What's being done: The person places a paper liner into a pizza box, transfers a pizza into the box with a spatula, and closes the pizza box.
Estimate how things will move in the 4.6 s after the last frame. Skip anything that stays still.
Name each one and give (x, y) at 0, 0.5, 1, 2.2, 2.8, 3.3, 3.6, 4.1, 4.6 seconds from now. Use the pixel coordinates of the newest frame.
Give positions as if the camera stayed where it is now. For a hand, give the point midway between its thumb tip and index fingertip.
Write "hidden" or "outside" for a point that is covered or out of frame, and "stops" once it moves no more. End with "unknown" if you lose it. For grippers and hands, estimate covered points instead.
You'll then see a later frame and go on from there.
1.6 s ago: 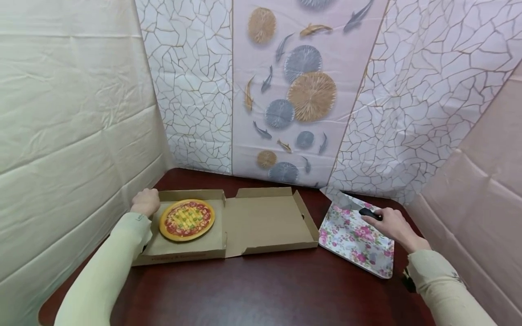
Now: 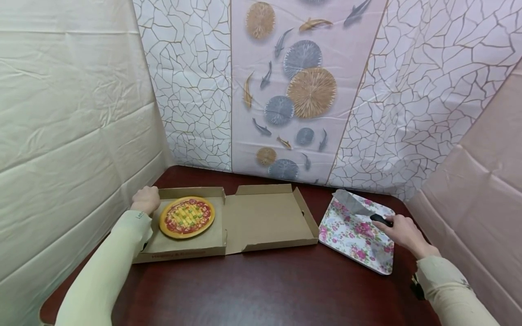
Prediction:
metal spatula with black handle: (364, 211) (367, 216) (369, 220) (372, 225) (371, 226) (368, 223) (368, 224) (366, 226) (363, 227)
right hand: (380, 223) (384, 232) (384, 234) (384, 239) (383, 237) (383, 237) (383, 239) stops

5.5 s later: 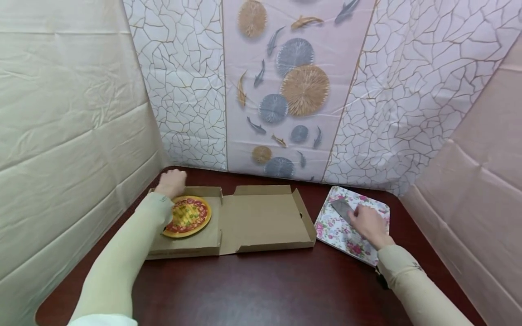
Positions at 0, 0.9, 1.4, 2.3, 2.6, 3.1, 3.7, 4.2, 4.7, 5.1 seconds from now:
cardboard pizza box: (223, 222) (225, 222) (228, 221) (227, 223) (228, 221) (233, 220) (238, 220) (240, 220) (243, 219) (246, 219)
left hand: (190, 182) (242, 195) (246, 192) (250, 194) (249, 193) (249, 191) (251, 189) stops
right hand: (356, 214) (319, 224) (318, 233) (316, 240) (321, 238) (325, 223) (333, 209) (336, 199) (338, 190) (337, 184)

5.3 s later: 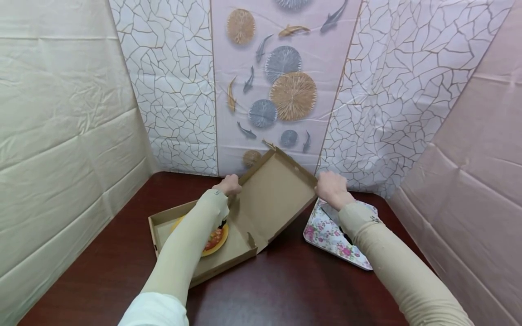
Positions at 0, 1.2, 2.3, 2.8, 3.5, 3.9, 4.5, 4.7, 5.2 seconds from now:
cardboard pizza box: (238, 223) (248, 222) (253, 224) (253, 222) (257, 220) (259, 217) (262, 212) (262, 209) (264, 207)
left hand: (242, 188) (239, 187) (238, 187) (236, 185) (236, 184) (237, 181) stops
right hand: (325, 185) (321, 173) (318, 168) (310, 185) (311, 177) (311, 170) stops

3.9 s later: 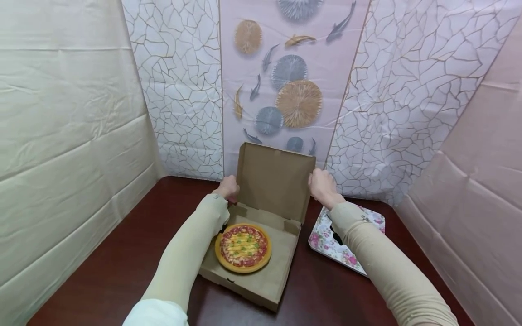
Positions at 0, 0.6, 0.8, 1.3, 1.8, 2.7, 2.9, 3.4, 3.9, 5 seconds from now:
cardboard pizza box: (263, 222) (267, 217) (267, 215) (269, 212) (269, 212) (269, 214) (268, 214) (268, 217) (269, 219) (273, 215)
left hand: (242, 186) (243, 187) (242, 183) (242, 183) (243, 182) (245, 180) (244, 180) (244, 185) (242, 186) (250, 176)
right hand: (316, 175) (316, 173) (316, 174) (317, 174) (317, 175) (317, 175) (316, 177) (313, 189) stops

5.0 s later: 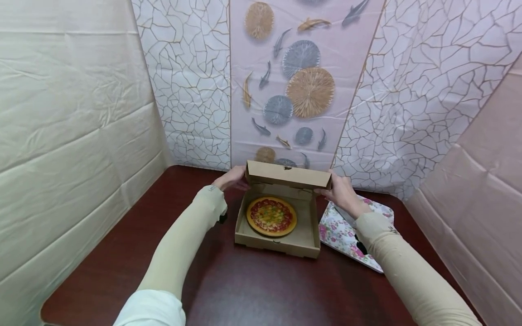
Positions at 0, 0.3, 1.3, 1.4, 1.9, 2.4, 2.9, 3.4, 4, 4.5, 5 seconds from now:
cardboard pizza box: (281, 207) (280, 208) (281, 210) (281, 212) (280, 215) stops
left hand: (258, 168) (257, 168) (257, 177) (255, 178) (253, 184) (258, 189) (265, 193) (263, 206) (262, 212) stops
right hand: (324, 182) (323, 185) (327, 180) (326, 180) (322, 197) (316, 200) (313, 205) (314, 211) (317, 227) (312, 232) (315, 234)

